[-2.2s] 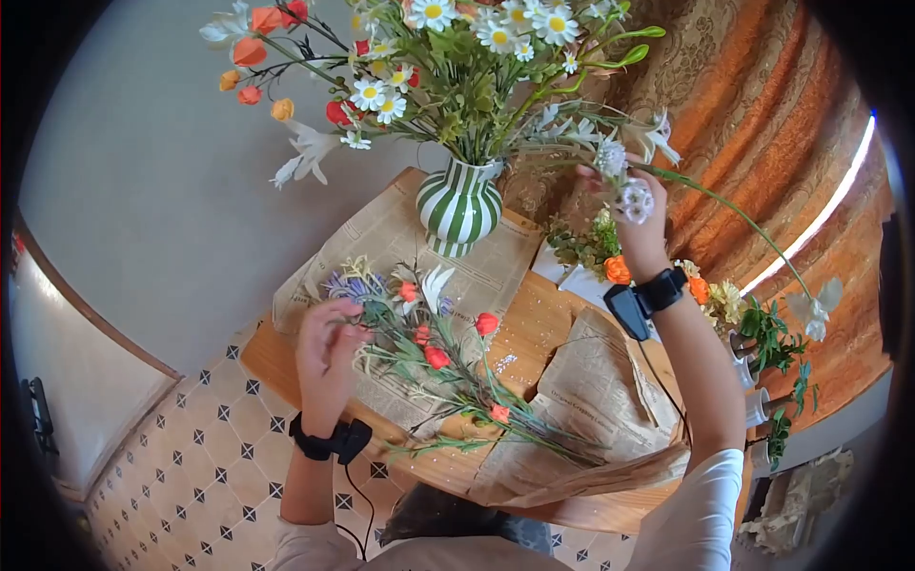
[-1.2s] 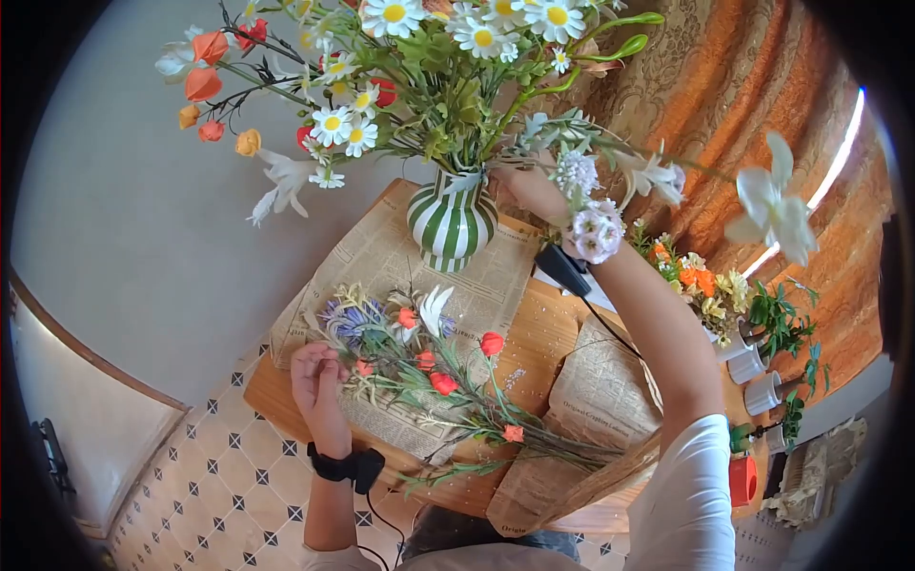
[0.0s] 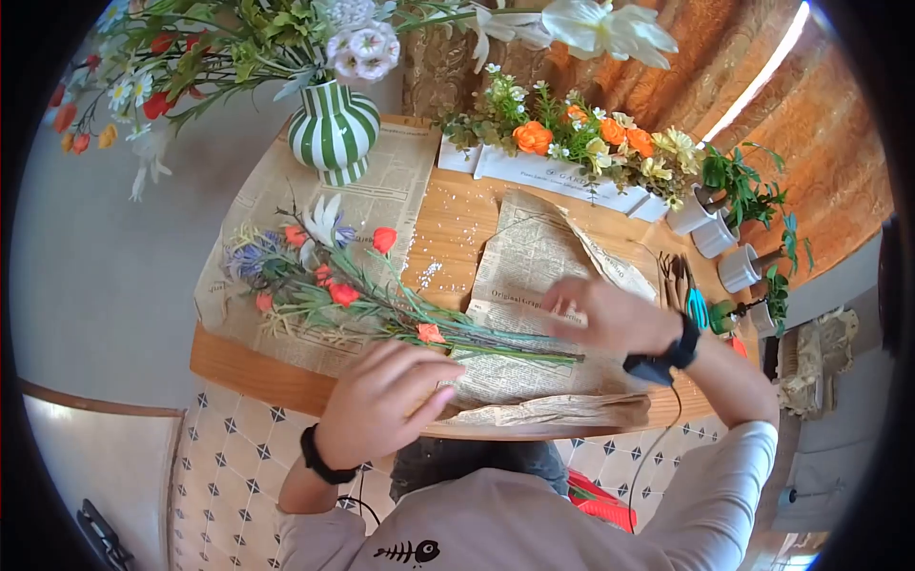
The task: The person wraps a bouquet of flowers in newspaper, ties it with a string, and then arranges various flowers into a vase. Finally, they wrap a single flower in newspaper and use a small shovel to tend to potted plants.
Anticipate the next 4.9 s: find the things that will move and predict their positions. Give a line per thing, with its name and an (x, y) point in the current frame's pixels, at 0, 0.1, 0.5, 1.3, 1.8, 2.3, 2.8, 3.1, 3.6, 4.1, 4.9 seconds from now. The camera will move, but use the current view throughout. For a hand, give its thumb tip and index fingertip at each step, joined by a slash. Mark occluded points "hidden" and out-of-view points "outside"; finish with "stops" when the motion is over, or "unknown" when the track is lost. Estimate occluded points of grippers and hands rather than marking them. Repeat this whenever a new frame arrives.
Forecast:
purple spiky flower stem: (336, 283) (336, 283) (336, 283) (365, 260) (354, 237) (439, 126) (503, 137) (439, 240) (773, 69) (713, 144) outside
brown branch with coral-red blossoms: (365, 295) (365, 295) (365, 295) (356, 297) (359, 332) (360, 315) stops
white lily stem with narrow leaves: (369, 283) (369, 283) (369, 283) (347, 273) (346, 312) (362, 293) stops
left hand: (446, 392)/(452, 368) (478, 410)/(486, 393) (504, 438)/(505, 426) (470, 385)/(485, 336) (450, 357)/(449, 325) (452, 360)/(450, 332) (469, 370)/(464, 338) (483, 370)/(488, 335) (589, 339)/(585, 284) (458, 294)/(461, 251) (520, 438)/(529, 416)
right hand: (557, 333)/(553, 310) (563, 377)/(557, 330) (553, 343)/(540, 328) (528, 288)/(513, 273) (574, 257)/(564, 245) (602, 268)/(614, 263) (635, 273)/(640, 273) (630, 285)/(636, 286) (625, 246)/(600, 260) (628, 144)/(596, 148) outside

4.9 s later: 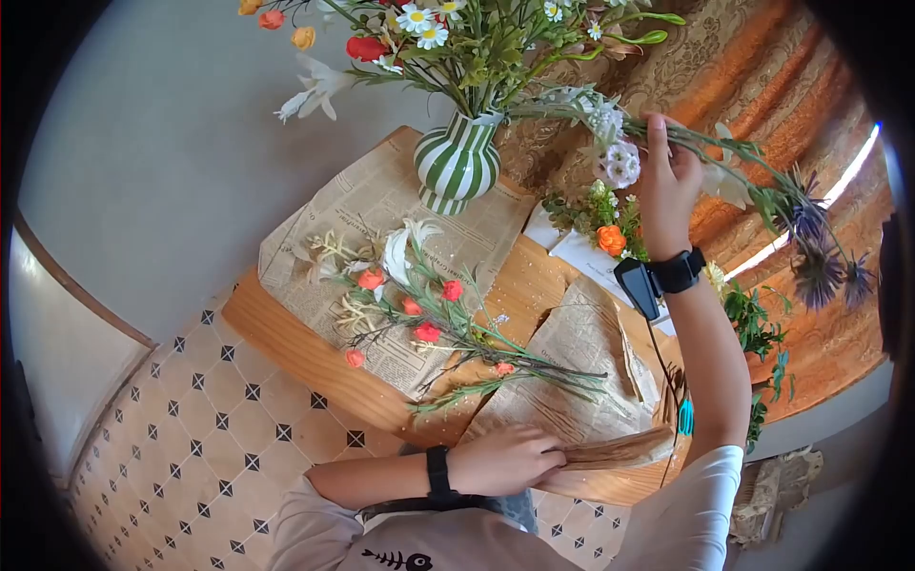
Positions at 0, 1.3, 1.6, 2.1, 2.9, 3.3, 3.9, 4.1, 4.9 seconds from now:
purple spiky flower stem: (736, 164) (650, 66) (667, 100) stops
cream spidery flower stem: (379, 300) (379, 300) (379, 300) (379, 300) (470, 283) (529, 266) (563, 248) (570, 251) (557, 316)
left hand: (547, 477)/(560, 460) (537, 468)/(544, 455) (534, 467)/(542, 455) (523, 447)/(537, 430) (522, 399)/(522, 371) (528, 396)/(512, 352) (511, 397)/(491, 384) (508, 395)/(488, 385) (606, 400)/(588, 370)
right hand: (658, 118)/(641, 118) (523, 93)/(527, 96) (523, 162)/(523, 154) (504, 345)/(508, 335) (563, 299)/(565, 293) (603, 280)/(606, 274) (640, 281)/(643, 277) (653, 282)/(654, 276) (627, 358)/(627, 344)

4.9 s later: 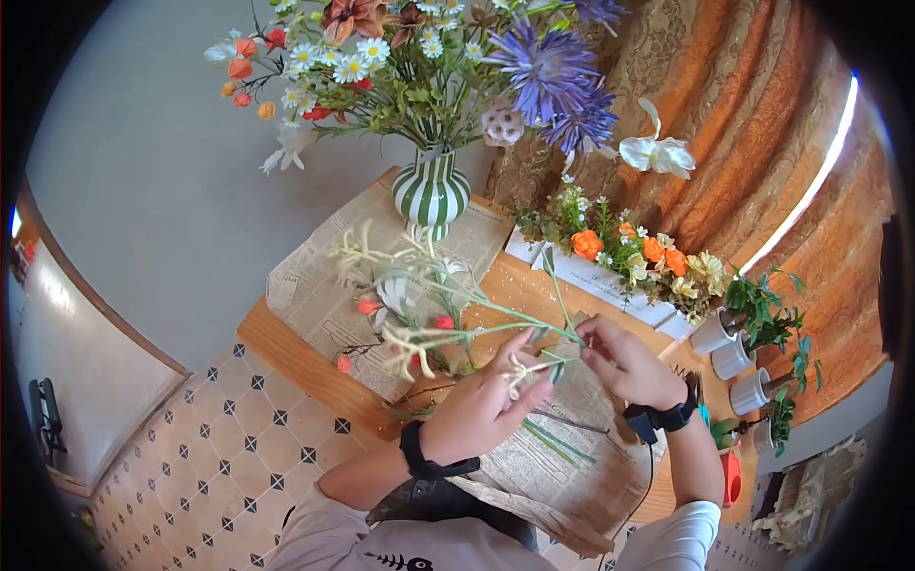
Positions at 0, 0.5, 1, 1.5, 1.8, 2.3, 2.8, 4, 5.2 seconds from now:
cream spidery flower stem: (472, 307) (558, 205) (784, 223) (679, 143) (664, 72) (652, 64) (608, 57) (684, 104) (679, 189)
left hand: (547, 393)/(537, 367) (579, 411)/(577, 358) (517, 439)/(532, 415) (503, 442)/(518, 414) (502, 441)/(517, 412) (504, 442)/(518, 411) (505, 441)/(519, 412) (506, 441)/(520, 411) (508, 435)/(526, 405)
right hand: (584, 354)/(584, 339) (636, 352)/(638, 330) (720, 230)/(712, 223) (545, 132)/(545, 132) (512, 101)/(517, 99) (489, 81)/(498, 98) (447, 86)/(459, 96) (647, 85)/(644, 87) (550, 132)/(550, 121)

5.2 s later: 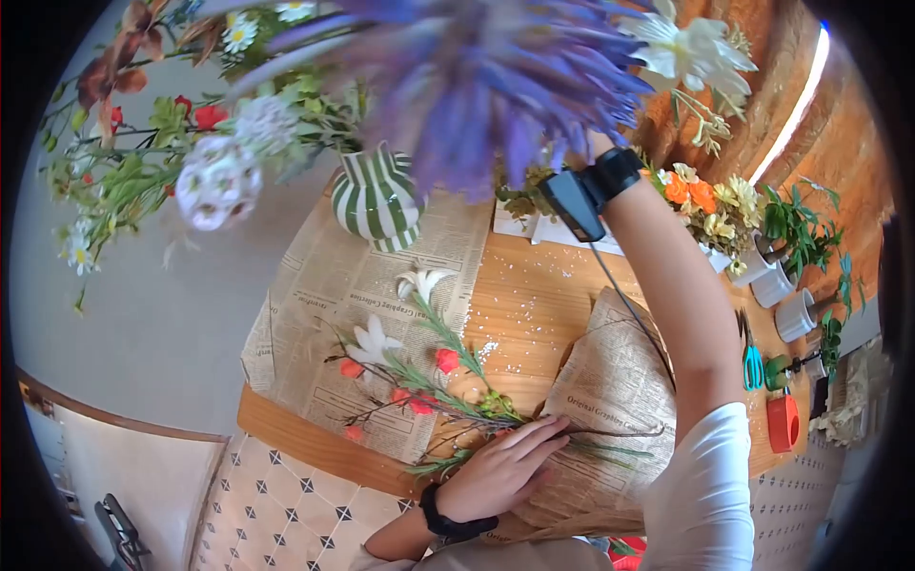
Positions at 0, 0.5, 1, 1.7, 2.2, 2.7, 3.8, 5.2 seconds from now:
cream spidery flower stem: (693, 107) outside outside outside hidden hidden hidden hidden
brown branch with coral-red blossoms: (432, 403) (432, 403) (432, 403) (432, 403) (432, 403) (432, 403) (440, 327) (788, 537)
left hand: (551, 474)/(565, 437) (549, 475)/(559, 439) (549, 474)/(560, 438) (548, 477)/(560, 441) (544, 476)/(559, 442) (546, 472)/(562, 453) (540, 464)/(550, 418) (537, 463)/(549, 435)
right hand: (505, 71)/(500, 57) (483, 41)/(477, 37) (412, 3)/(411, 11) (393, 70)/(398, 70) (474, 181)/(475, 181) (533, 424)/(536, 412) (565, 402)/(555, 393) (705, 327)/(665, 337)

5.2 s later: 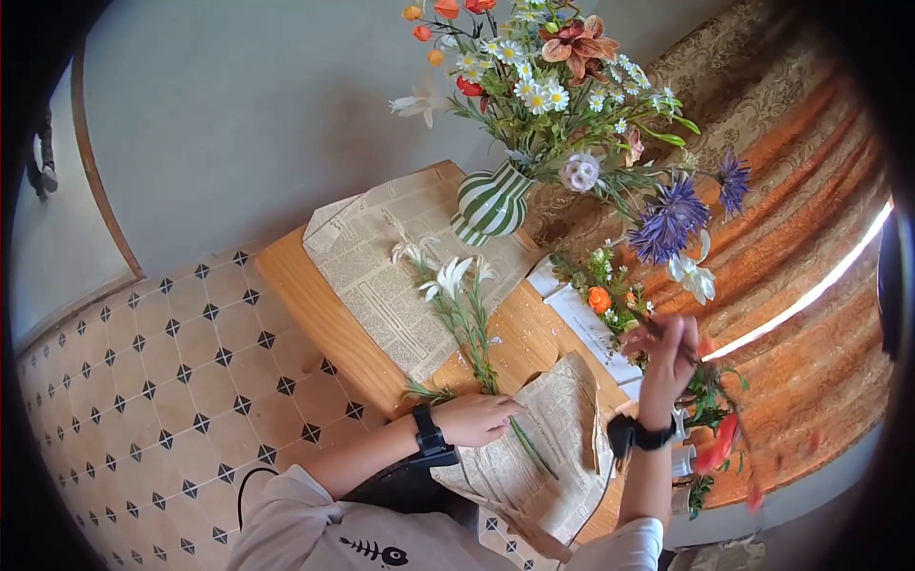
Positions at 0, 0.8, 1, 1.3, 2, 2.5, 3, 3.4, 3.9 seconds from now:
brown branch with coral-red blossoms: (715, 400) (641, 275) (643, 265) (641, 103) (624, 121) (581, 88) (571, 70) (558, 76) (557, 99)
right hand: (676, 320)/(658, 326) (579, 202)/(574, 207) (572, 192)/(569, 198) (561, 179)/(573, 157) (566, 162)/(580, 143) (572, 112)/(576, 131) (561, 104)/(568, 117) (552, 129)/(557, 130) (532, 149)/(538, 157)

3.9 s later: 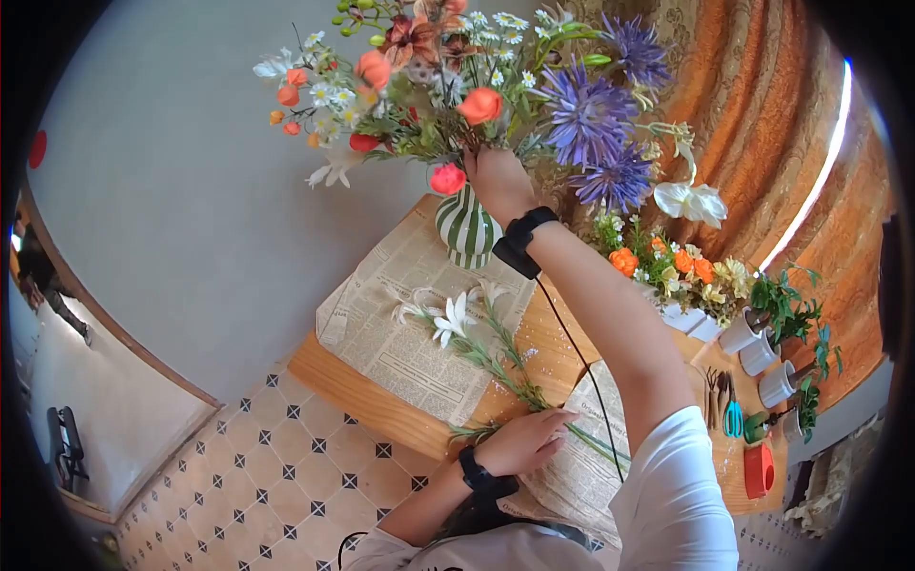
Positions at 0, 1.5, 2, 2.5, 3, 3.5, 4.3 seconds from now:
brown branch with coral-red blossoms: (446, 103) (531, 172) stops
small yellow-green sprig: (536, 398) (548, 394) (534, 383) (551, 410) (553, 413) (538, 389) (389, 359)
left hand: (561, 441)/(575, 413) (581, 456)/(587, 431) (577, 414)/(579, 419) (573, 427)/(577, 428) (573, 427)/(585, 427) (560, 410)/(570, 407) (524, 342)/(523, 333)
right hand: (466, 158)/(478, 160) (603, 434)/(609, 422) (594, 422)/(599, 413) (595, 421)/(596, 411) (593, 424)/(589, 415) (591, 425)/(587, 415) (604, 408)/(603, 384)

